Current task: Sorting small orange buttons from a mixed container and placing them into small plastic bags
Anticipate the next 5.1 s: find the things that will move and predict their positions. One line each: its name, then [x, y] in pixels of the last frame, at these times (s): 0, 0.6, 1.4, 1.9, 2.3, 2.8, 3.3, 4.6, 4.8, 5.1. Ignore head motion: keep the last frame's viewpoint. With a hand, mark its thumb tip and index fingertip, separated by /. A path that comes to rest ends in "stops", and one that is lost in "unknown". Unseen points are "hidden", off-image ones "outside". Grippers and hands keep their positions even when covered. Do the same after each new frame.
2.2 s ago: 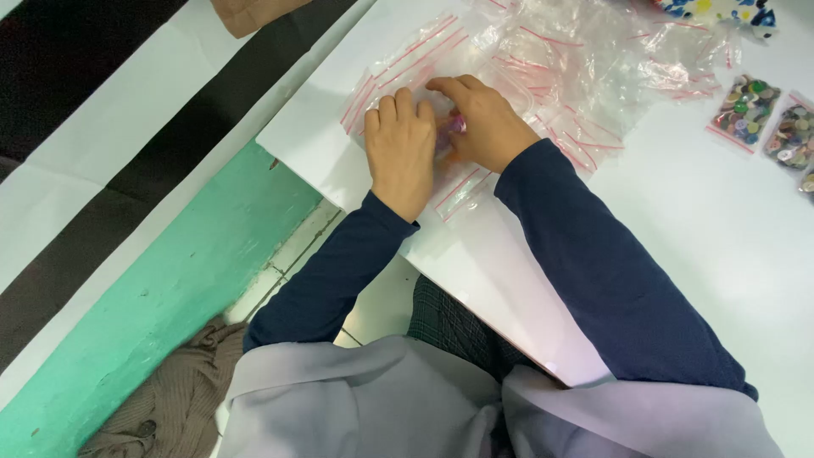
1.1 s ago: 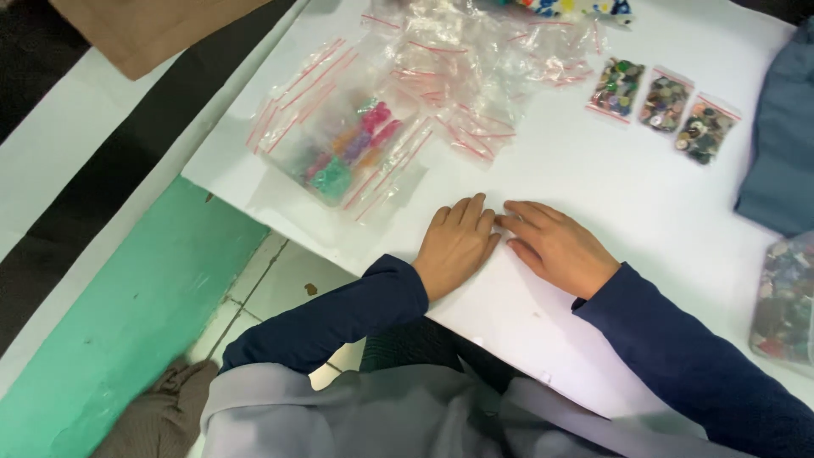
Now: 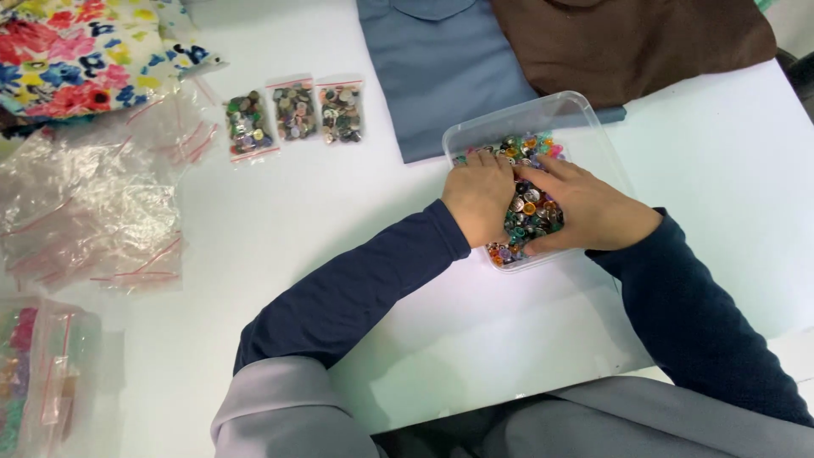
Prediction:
left hand: [503, 241]/[495, 164] [513, 205]/[521, 158] [516, 200]/[549, 136] [517, 177]/[540, 145] [530, 205]/[534, 173] [527, 182]/[537, 152] [535, 211]/[534, 196] [368, 237]/[372, 227] stops
right hand: [523, 256]/[513, 166] [537, 206]/[530, 162] [559, 179]/[561, 132] [584, 176]/[561, 156] [546, 203]/[540, 184] [573, 167]/[558, 172] [559, 208]/[557, 193] [397, 226]/[384, 213] [401, 227]/[392, 217] [401, 230]/[393, 216]

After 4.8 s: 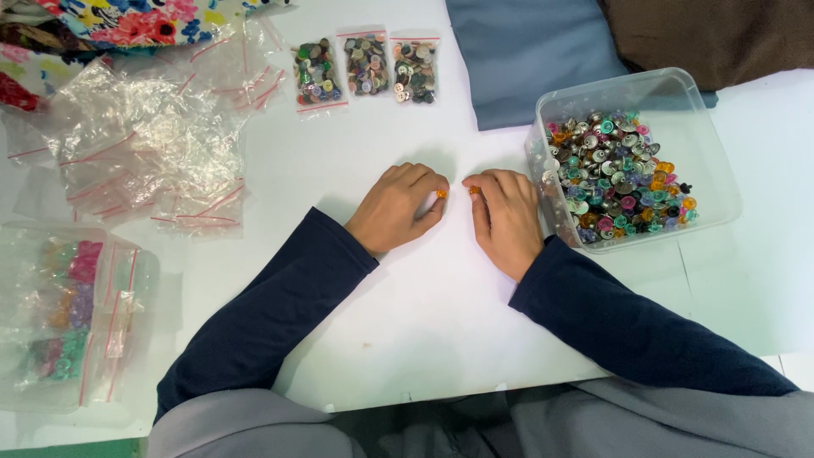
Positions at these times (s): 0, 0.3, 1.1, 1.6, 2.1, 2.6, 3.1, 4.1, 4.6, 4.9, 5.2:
small orange button: [473, 190] [475, 191] [480, 191] [485, 189] [490, 187] [490, 187] [490, 187] hidden hidden hidden hidden
left hand: [441, 200]/[444, 190] [444, 201]/[444, 192] [443, 203]/[442, 192] [563, 196]/[571, 173] [580, 233]/[594, 144] [595, 163]/[616, 141] [624, 149]/[634, 127] [636, 161]/[629, 152] [653, 141]/[622, 146] [556, 129]/[596, 96] [425, 154]/[433, 118]
right hand: [475, 195]/[467, 183] [474, 199]/[469, 183] [479, 197]/[475, 176] [643, 163]/[635, 125] [627, 213]/[626, 147] [634, 179]/[625, 136] [673, 161]/[638, 128] [651, 163]/[635, 126] [670, 136]/[655, 128] [651, 136]/[640, 135] [489, 188]/[471, 178]

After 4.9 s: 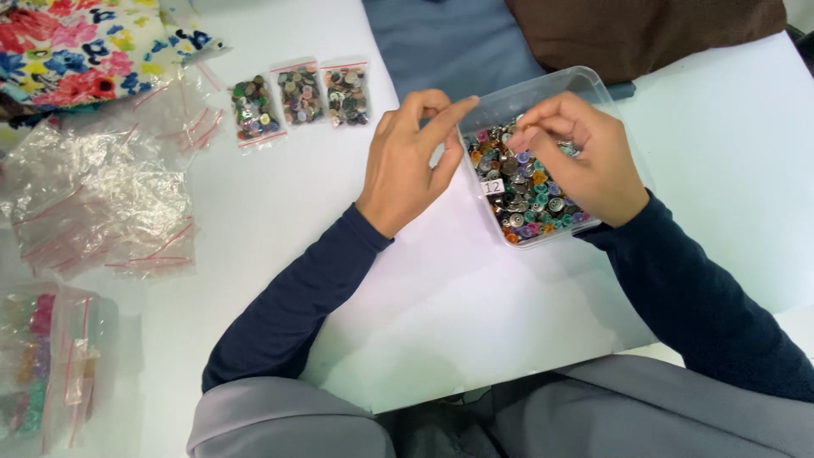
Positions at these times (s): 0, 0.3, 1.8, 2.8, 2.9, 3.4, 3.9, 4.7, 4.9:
small orange button: hidden [342, 163] [313, 219] stops
small orange button: hidden [386, 193] hidden hidden [415, 192] stops
small orange button: hidden hidden hidden hidden hidden hidden hidden [531, 130] [512, 144]
left hand: [448, 135]/[472, 102] [343, 171]/[342, 138] [318, 224]/[317, 212] [492, 161]/[488, 136] [480, 142]/[502, 124] [476, 147]/[482, 151] [486, 146]/[485, 127] [525, 146]/[528, 122] [521, 138]/[525, 129]
right hand: [526, 132]/[519, 132] [389, 197]/[371, 189] [382, 209]/[383, 200] [513, 132]/[500, 104] [530, 140]/[517, 111] [529, 169]/[522, 161] [542, 147]/[538, 134] [533, 134]/[526, 124] [525, 135]/[509, 124]

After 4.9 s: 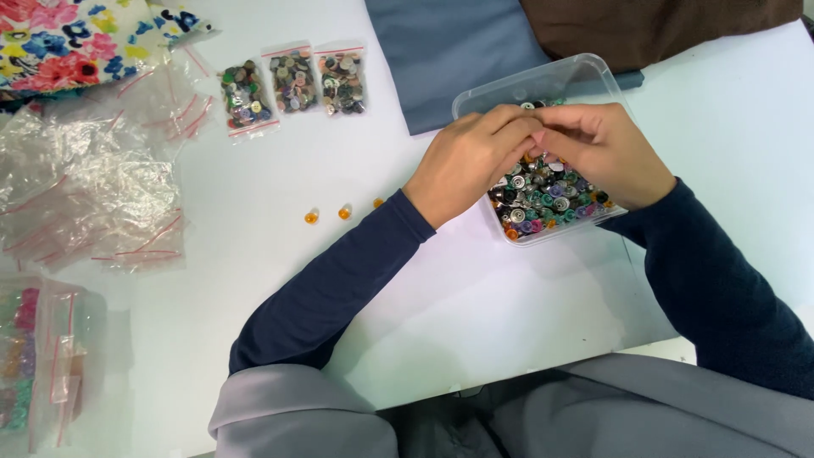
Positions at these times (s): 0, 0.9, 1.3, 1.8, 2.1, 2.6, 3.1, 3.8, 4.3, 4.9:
small orange button: [518, 143] [431, 206] [432, 197] [423, 200] stops
left hand: [528, 139]/[533, 130] [375, 223]/[373, 223] [382, 228]/[376, 217] [385, 227]/[380, 213] [394, 186]/[386, 164] [510, 201]/[495, 144] [505, 188]/[502, 154] [508, 135]/[533, 112] [511, 117]/[533, 115] [529, 139]/[539, 121]
right hand: [533, 136]/[515, 123] [409, 217]/[413, 209] [412, 208]/[415, 201] [410, 222]/[410, 205] [442, 237]/[417, 212] [513, 194]/[509, 159] [514, 194]/[511, 146] [586, 150]/[544, 113] [569, 152]/[542, 120] [550, 174]/[534, 140]

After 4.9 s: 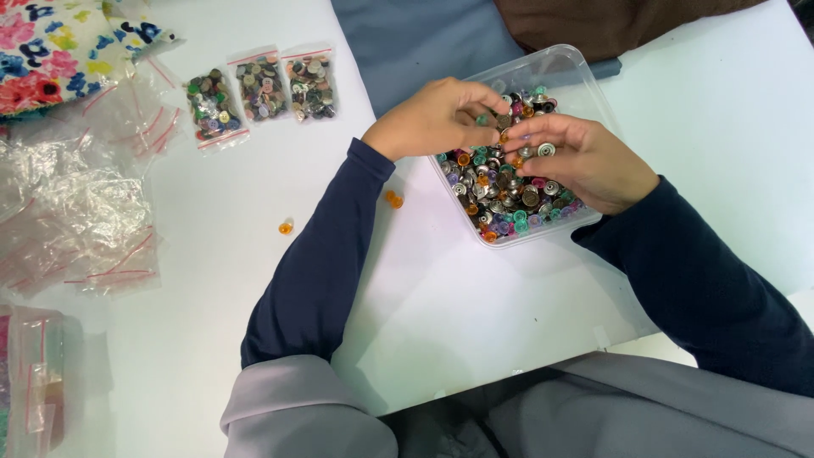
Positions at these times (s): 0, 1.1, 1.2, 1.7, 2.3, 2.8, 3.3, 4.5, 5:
small orange button: [314, 218] [314, 218] [314, 218] [314, 218] [314, 218] [314, 218] hidden [297, 230] [317, 218]
small orange button: [390, 196] [390, 196] [390, 196] hidden hidden hidden hidden [357, 209] [386, 194]
small orange button: [396, 202] [396, 202] [396, 202] [396, 202] [396, 202] [396, 202] [396, 202] [369, 209] [394, 198]
small orange button: hidden [397, 150] [345, 172] [265, 249] [289, 244] [284, 243] [283, 241] [285, 242] [321, 227]
small orange button: hidden [476, 125] [442, 135] [318, 231] [314, 238] [318, 231] stops
left hand: [498, 136]/[509, 116] [393, 157]/[393, 152] [339, 179]/[343, 168] [276, 252]/[263, 242] [299, 254]/[284, 220] [293, 245]/[292, 225] [292, 247]/[291, 227] [283, 250]/[290, 220] [213, 209]/[209, 170]
right hand: [523, 171]/[505, 136] [474, 132]/[461, 114] [442, 151]/[423, 126] [321, 237]/[311, 229] [317, 245]/[303, 232] [311, 239]/[308, 222] [327, 232]/[319, 211] [350, 226]/[341, 207] [363, 225]/[339, 189]

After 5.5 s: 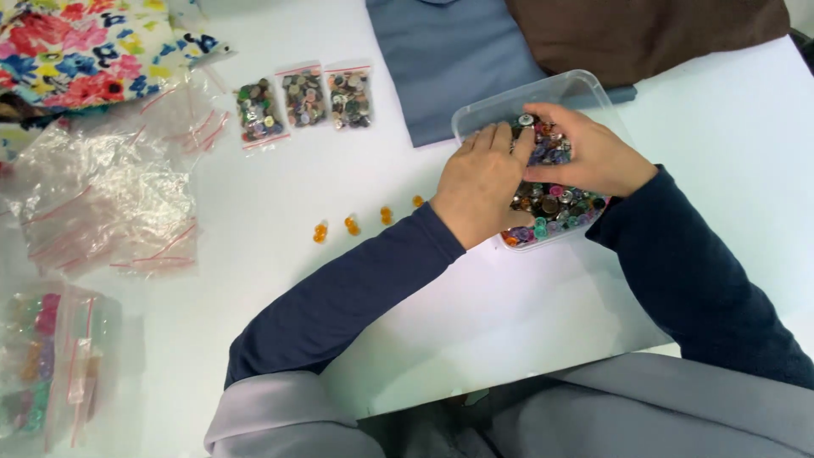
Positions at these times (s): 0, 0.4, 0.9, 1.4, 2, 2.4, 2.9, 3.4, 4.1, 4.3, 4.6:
small orange button: hidden hidden hidden hidden [530, 137] [525, 160] [410, 198] [304, 233] [284, 241] [268, 253] hidden
small orange button: hidden hidden hidden hidden hidden hidden [416, 180] [257, 234] [274, 250] hidden hidden
left hand: [525, 221]/[526, 132] [515, 203]/[503, 135] [500, 137]/[516, 126] [503, 145]/[516, 157] [514, 159]/[528, 126] [520, 150]/[516, 144] [417, 186]/[419, 177] [260, 240]/[253, 221] [278, 257]/[267, 243] [252, 258]/[237, 243] [190, 256]/[166, 244]
right hand: [515, 180]/[527, 104] [527, 172]/[515, 126] [558, 146]/[530, 128] [553, 131]/[544, 121] [531, 149]/[522, 136] [522, 150]/[504, 143] [439, 205]/[419, 182] [313, 233]/[294, 230] [289, 245]/[278, 229] [263, 244]/[253, 224] [201, 255]/[180, 232]

